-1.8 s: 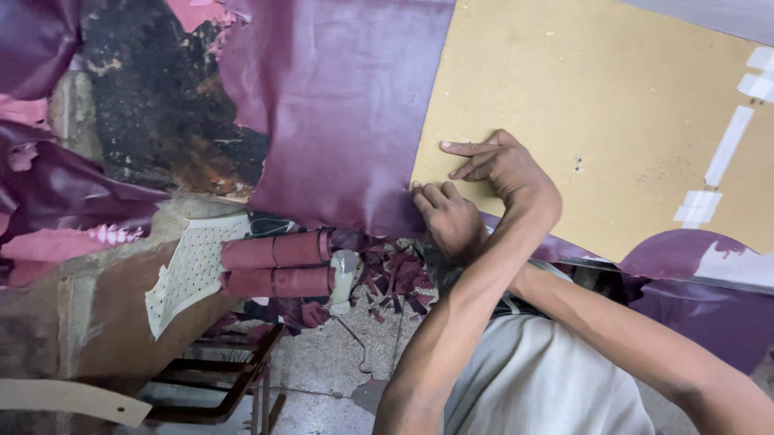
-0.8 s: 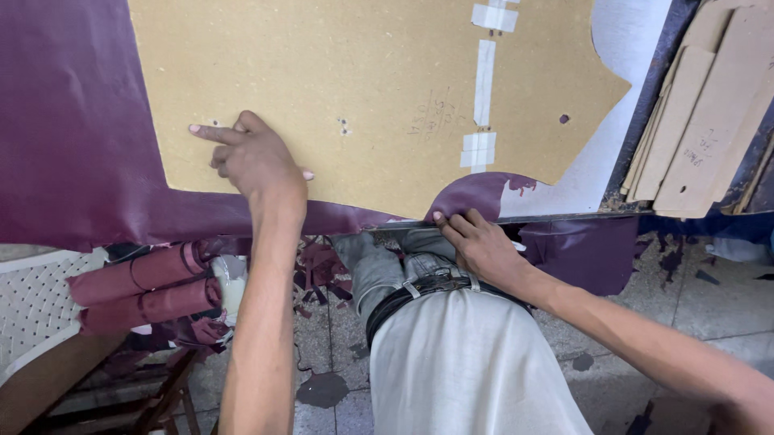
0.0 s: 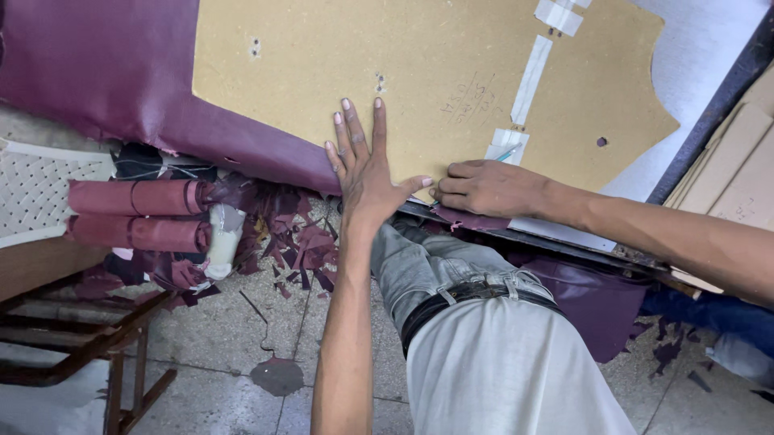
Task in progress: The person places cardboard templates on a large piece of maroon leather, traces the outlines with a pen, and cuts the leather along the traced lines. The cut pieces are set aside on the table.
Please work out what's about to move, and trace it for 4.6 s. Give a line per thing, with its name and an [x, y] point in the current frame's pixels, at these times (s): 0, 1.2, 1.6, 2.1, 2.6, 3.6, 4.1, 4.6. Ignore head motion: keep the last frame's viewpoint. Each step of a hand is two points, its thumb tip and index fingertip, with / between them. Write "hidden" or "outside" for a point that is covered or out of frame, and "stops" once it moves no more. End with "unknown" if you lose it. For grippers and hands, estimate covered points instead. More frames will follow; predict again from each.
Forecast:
large taped cardboard template: [423, 91] [423, 91] [423, 91] [423, 91] [423, 91] [396, 44] outside outside
teal pen-like cutting knife: [505, 155] hidden [631, 272] [565, 223] [558, 214] hidden hidden hidden
left hand: [430, 184]/[373, 101] [408, 198]/[349, 109] [412, 201]/[353, 111] [406, 200]/[351, 128] [231, 133]/[211, 117] [310, 112]/[299, 83] outside outside
right hand: [459, 212]/[437, 197] [560, 225]/[551, 197] [589, 249]/[583, 218] [568, 236]/[569, 222] [562, 228]/[562, 218] unknown

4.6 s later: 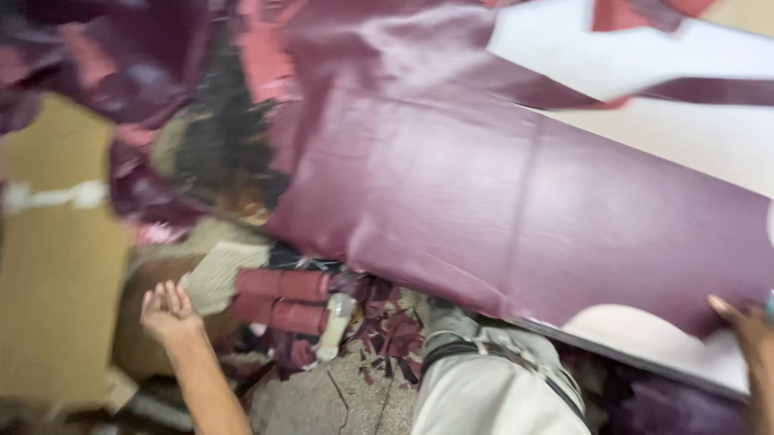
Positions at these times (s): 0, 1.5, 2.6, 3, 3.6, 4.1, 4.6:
teal pen-like cutting knife: hidden [761, 331] [771, 343] [765, 342] [736, 328] [727, 340] [732, 341]
maroon cut leather panel: [544, 217] [610, 240] [600, 250] [602, 246] [614, 245] [616, 253] [602, 251]
pink-red suede leather panel: hidden hidden hidden hidden outside outside [662, 23]
left hand: [149, 287]/[141, 282] [404, 234]/[389, 222] [612, 267]/[608, 224] [607, 298]/[603, 231] [618, 171]/[619, 147] outside [607, 14]/[606, 18]
right hand: [714, 302]/[752, 318] [730, 311]/[732, 304] [732, 317]/[740, 333] [725, 317]/[733, 333] [706, 310]/[708, 310] [719, 320]/[702, 337] [716, 317]/[704, 334]

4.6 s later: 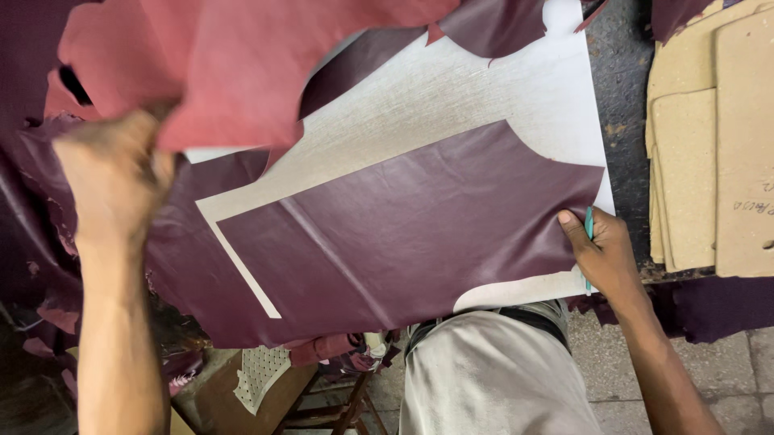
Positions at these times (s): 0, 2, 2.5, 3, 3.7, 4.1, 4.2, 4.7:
teal pen-like cutting knife: [589, 230] [581, 362] [522, 317] [485, 289] [480, 287] [482, 290] [481, 283] [545, 264]
maroon cut leather panel: [411, 230] [514, 254] stops
pink-red suede leather panel: [230, 60] [352, 206] [345, 208] stops
left hand: [161, 132]/[168, 130] [392, 282]/[377, 250] stops
right hand: [560, 215]/[563, 235] [537, 339]/[535, 309] outside [474, 295]/[465, 251] [481, 290]/[464, 251] [483, 290]/[463, 253] [490, 288]/[465, 250] [534, 269]/[540, 244]

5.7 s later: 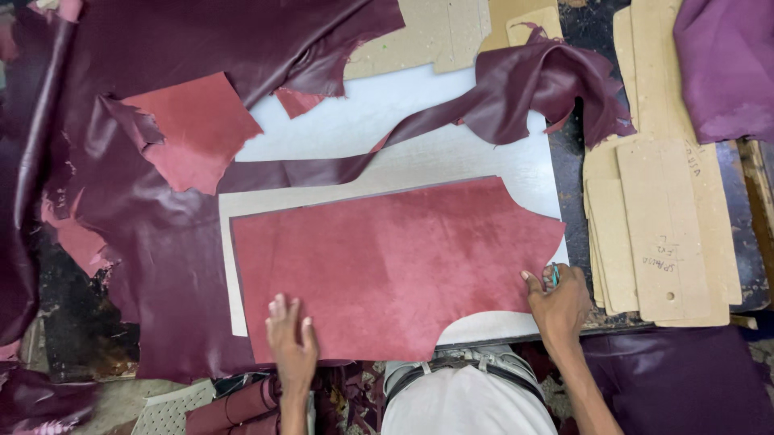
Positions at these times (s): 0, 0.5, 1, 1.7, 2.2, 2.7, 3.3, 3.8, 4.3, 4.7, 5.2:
teal pen-like cutting knife: [554, 277] [551, 263] [373, 285] [431, 309] [643, 145] [627, 72] [621, 108] [549, 212] [536, 249] [511, 257] [521, 313]
maroon cut leather panel: [363, 197] [382, 358] [310, 282] hidden hidden hidden hidden hidden hidden hidden hidden
pink-red suede leather panel: [387, 266] [397, 265] [340, 264] [350, 291] [573, 188] [578, 20] stops
maroon leather scrap with long strip: [532, 87] [532, 87] [532, 87] [532, 87] [532, 87] [532, 87] [521, 102] [425, 192] [416, 229] [411, 225] [420, 257]
left hand: [308, 319]/[297, 297] [283, 322]/[260, 307] [288, 320]/[264, 305] [269, 333]/[236, 324] [280, 287]/[258, 276] [273, 313]/[257, 304] [376, 155]/[371, 157] [208, 243]/[215, 249] [328, 285]/[317, 283] [336, 265]/[339, 262] [338, 303]/[331, 300]
right hand: [522, 274]/[549, 280] [521, 269]/[548, 265] [344, 288]/[358, 258] [394, 300]/[399, 283] [604, 104]/[609, 100] [607, 42]/[610, 36] [584, 104]/[600, 103] [521, 212]/[517, 201] [509, 243]/[526, 255] [484, 249]/[499, 264] [499, 291]/[505, 297]

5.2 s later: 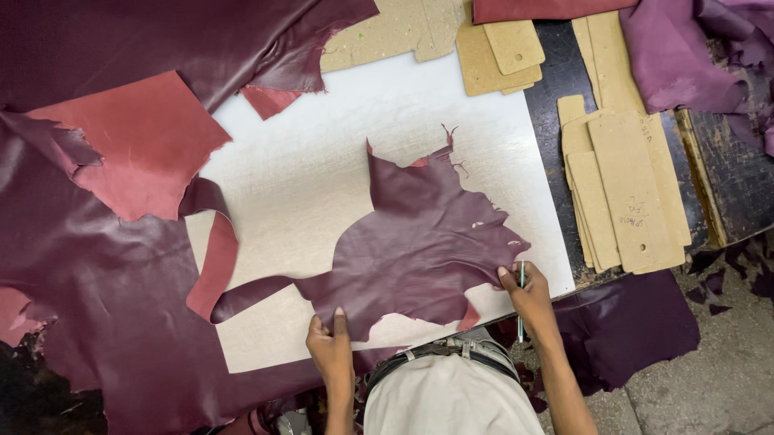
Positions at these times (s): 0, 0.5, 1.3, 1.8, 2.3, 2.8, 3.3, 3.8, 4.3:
teal pen-like cutting knife: [522, 284] [524, 267] [530, 274] [531, 271] [535, 269] [538, 280] [487, 292] [605, 272] [647, 253]
left hand: [338, 310]/[328, 308] [414, 245]/[396, 214] [392, 194]/[377, 164] [417, 263]/[392, 236] [351, 295]/[318, 278] [513, 290]/[508, 249] [401, 287]/[373, 256] [428, 289]/[408, 253] [492, 306]/[477, 270]
right hand: [499, 268]/[504, 272] [500, 263]/[513, 278] [499, 274]/[513, 283] [500, 272]/[515, 281] [508, 267]/[518, 276] [518, 268]/[531, 282] [467, 285]/[480, 258] [576, 271]/[595, 254] [610, 260]/[659, 233]

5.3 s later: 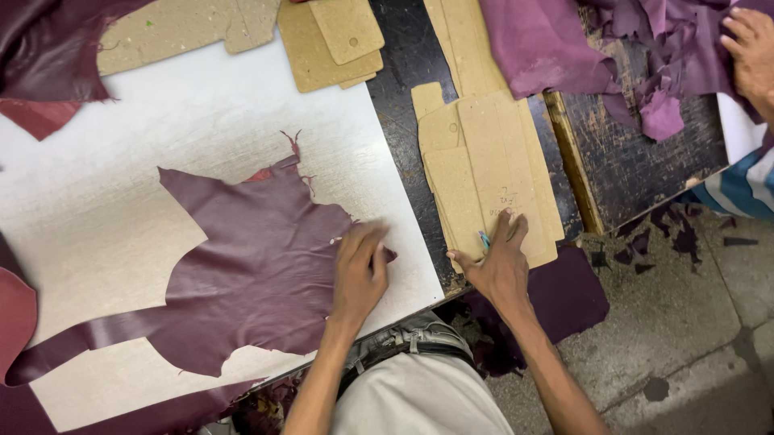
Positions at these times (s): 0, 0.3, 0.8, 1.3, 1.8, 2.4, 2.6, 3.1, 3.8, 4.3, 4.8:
teal pen-like cutting knife: [486, 240] [489, 237] [537, 257] [478, 294] [434, 293] [357, 265] [355, 266] [409, 262] [374, 302] [369, 298] [338, 307]
maroon leather scrap with long strip: [260, 260] [260, 260] [260, 260] [260, 260] [260, 260] [260, 260] [260, 260] [274, 241] [271, 246] [283, 239] [283, 239]
small cardboard template with hole: hidden hidden [462, 188] [280, 252] [351, 237] [269, 292] [266, 292] [257, 297] [259, 298] [264, 295] [255, 299]
left hand: [379, 248]/[384, 231] [434, 123]/[424, 96] [444, 85]/[433, 74] [177, 323]/[195, 304] [237, 337]/[230, 315] [198, 355]/[174, 331] [208, 360]/[174, 334] [210, 360]/[175, 336] [211, 363]/[176, 339] [213, 362]/[178, 338] [203, 384]/[187, 368]
right hand: [450, 254]/[514, 213] [455, 245]/[513, 206] [530, 221]/[530, 223] [467, 259]/[449, 262] [415, 263]/[414, 264] [336, 267]/[342, 262] [335, 266]/[344, 265] [378, 267]/[407, 262] [358, 291]/[359, 281] [351, 294]/[351, 279] [320, 301]/[320, 289]

